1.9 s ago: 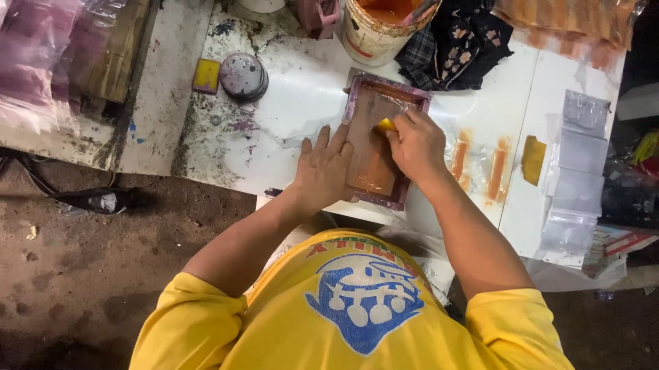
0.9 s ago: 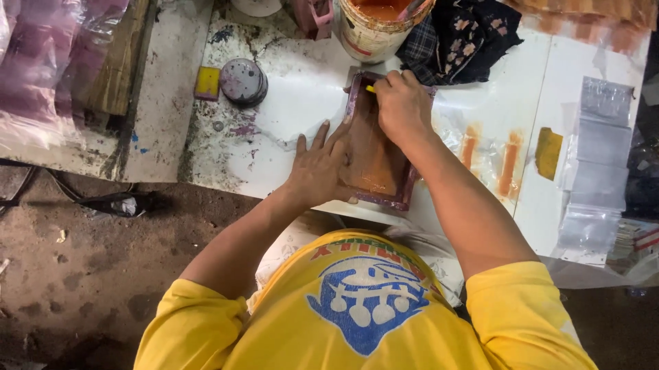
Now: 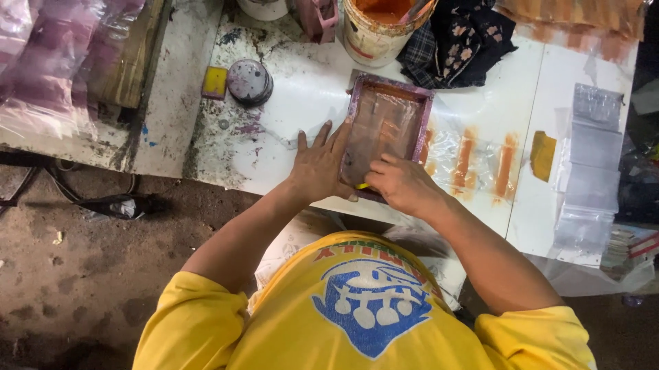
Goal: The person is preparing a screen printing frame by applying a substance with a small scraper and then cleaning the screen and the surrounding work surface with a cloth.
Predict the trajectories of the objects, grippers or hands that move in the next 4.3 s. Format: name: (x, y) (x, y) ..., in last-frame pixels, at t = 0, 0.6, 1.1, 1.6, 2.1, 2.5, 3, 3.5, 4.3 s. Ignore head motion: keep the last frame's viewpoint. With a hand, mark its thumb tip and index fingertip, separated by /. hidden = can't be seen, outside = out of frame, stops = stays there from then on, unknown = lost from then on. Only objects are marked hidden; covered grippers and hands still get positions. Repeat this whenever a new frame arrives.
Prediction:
small yellow squeegee: (364, 185) (388, 112) (388, 108) (370, 180) (379, 188) (394, 105) (391, 111) (392, 107) (372, 175)
left hand: (355, 199)/(349, 122) (355, 198)/(351, 135) stops
right hand: (369, 184)/(376, 188) (392, 119)/(396, 117) (393, 112)/(395, 110) (379, 189)/(380, 185) (379, 179)/(382, 179) (402, 114)/(405, 108) (393, 118)/(397, 112) (397, 113)/(400, 108) (380, 182)/(380, 180)

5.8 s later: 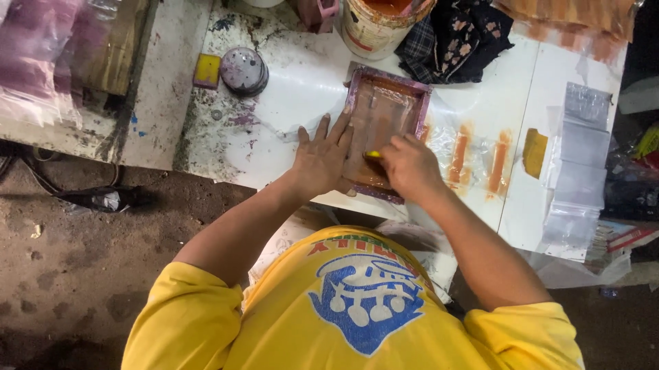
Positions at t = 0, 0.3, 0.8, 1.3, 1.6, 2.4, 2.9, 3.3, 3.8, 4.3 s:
small yellow squeegee: (374, 155) (392, 96) (381, 105) (371, 164) (399, 115) (390, 85) (373, 145) (380, 149) (382, 108) (381, 83)
right hand: (385, 162)/(386, 161) (400, 103)/(397, 96) (384, 110)/(387, 110) (379, 168)/(380, 167) (403, 122)/(404, 114) (400, 87)/(395, 89) (380, 152)/(384, 154) (386, 156)/(389, 153) (388, 115)/(391, 109) (390, 85)/(385, 80)

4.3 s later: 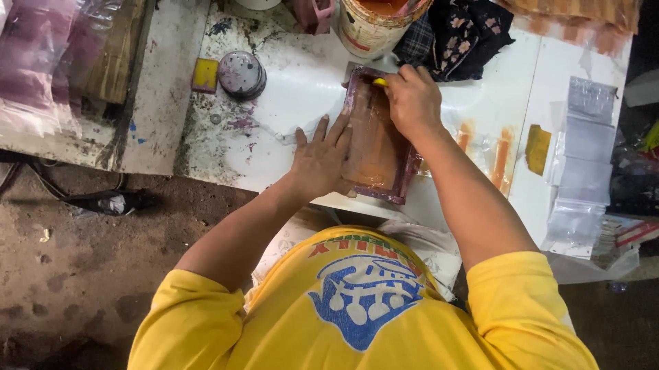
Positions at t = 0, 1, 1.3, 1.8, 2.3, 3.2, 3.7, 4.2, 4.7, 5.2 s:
small yellow squeegee: (381, 82) (372, 185) (389, 180) (384, 110) (395, 89) (372, 174) (388, 115) (385, 110) (384, 82) (371, 140)
right hand: (390, 84)/(385, 79) (386, 183)/(385, 179) (393, 170)/(395, 168) (390, 115)/(395, 111) (405, 92)/(400, 88) (379, 183)/(381, 180) (393, 116)/(396, 115) (390, 118)/(395, 114) (396, 83)/(387, 78) (379, 144)/(384, 147)

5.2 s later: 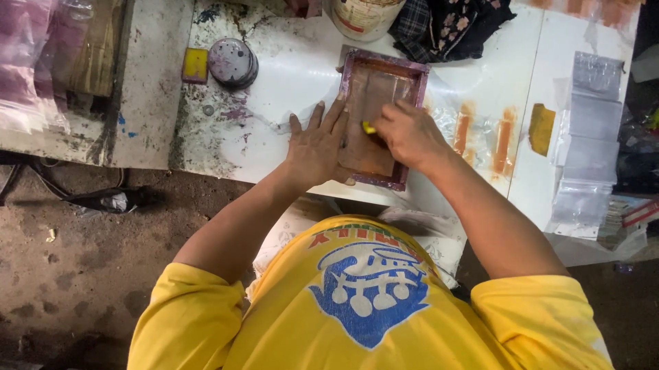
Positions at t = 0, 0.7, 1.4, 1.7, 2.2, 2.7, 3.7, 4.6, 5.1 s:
small yellow squeegee: (369, 127) (393, 86) (388, 69) (381, 83) (370, 153) (389, 107) (378, 98) (391, 97) (382, 93)
right hand: (377, 132)/(382, 135) (396, 92)/(401, 87) (401, 69)/(395, 66) (391, 85)/(395, 97) (378, 159)/(382, 158) (394, 109)/(393, 103) (385, 102)/(388, 103) (394, 105)/(398, 99) (388, 100)/(393, 96)

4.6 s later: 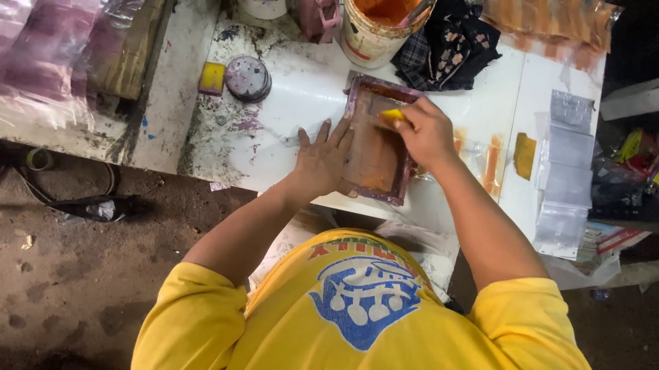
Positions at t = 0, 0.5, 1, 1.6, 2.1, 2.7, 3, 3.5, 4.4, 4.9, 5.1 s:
small yellow squeegee: (392, 116) (384, 112) (374, 104) (364, 180) (386, 115) (387, 95) (386, 106) (375, 173) (394, 112) (385, 113) (386, 95)
right hand: (395, 124)/(398, 118) (388, 119)/(393, 116) (379, 106)/(381, 106) (371, 179)/(377, 181) (391, 121)/(392, 113) (393, 100)/(391, 93) (393, 107)/(391, 107) (381, 176)/(381, 174) (396, 125)/(400, 122) (387, 124)/(395, 117) (393, 103)/(394, 98)

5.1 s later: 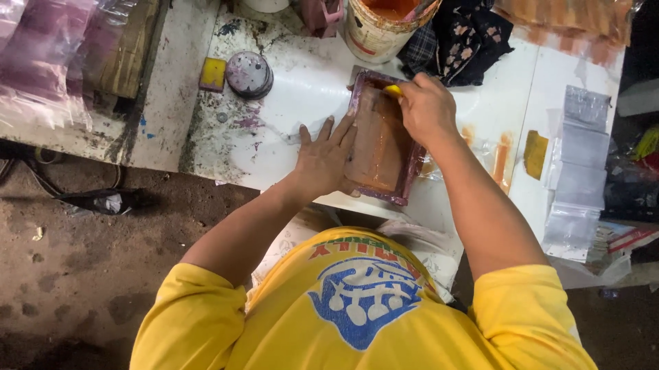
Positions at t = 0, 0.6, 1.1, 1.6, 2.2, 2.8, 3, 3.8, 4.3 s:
small yellow squeegee: (392, 90) (374, 165) (386, 179) (387, 112) (392, 86) (372, 170) (377, 175) (393, 99) (386, 86)
right hand: (399, 99)/(400, 93) (382, 169)/(385, 173) (392, 175)/(391, 175) (393, 120)/(398, 117) (398, 91)/(399, 86) (380, 179)/(384, 180) (383, 180)/(391, 183) (397, 107)/(400, 101) (396, 90)/(391, 87)

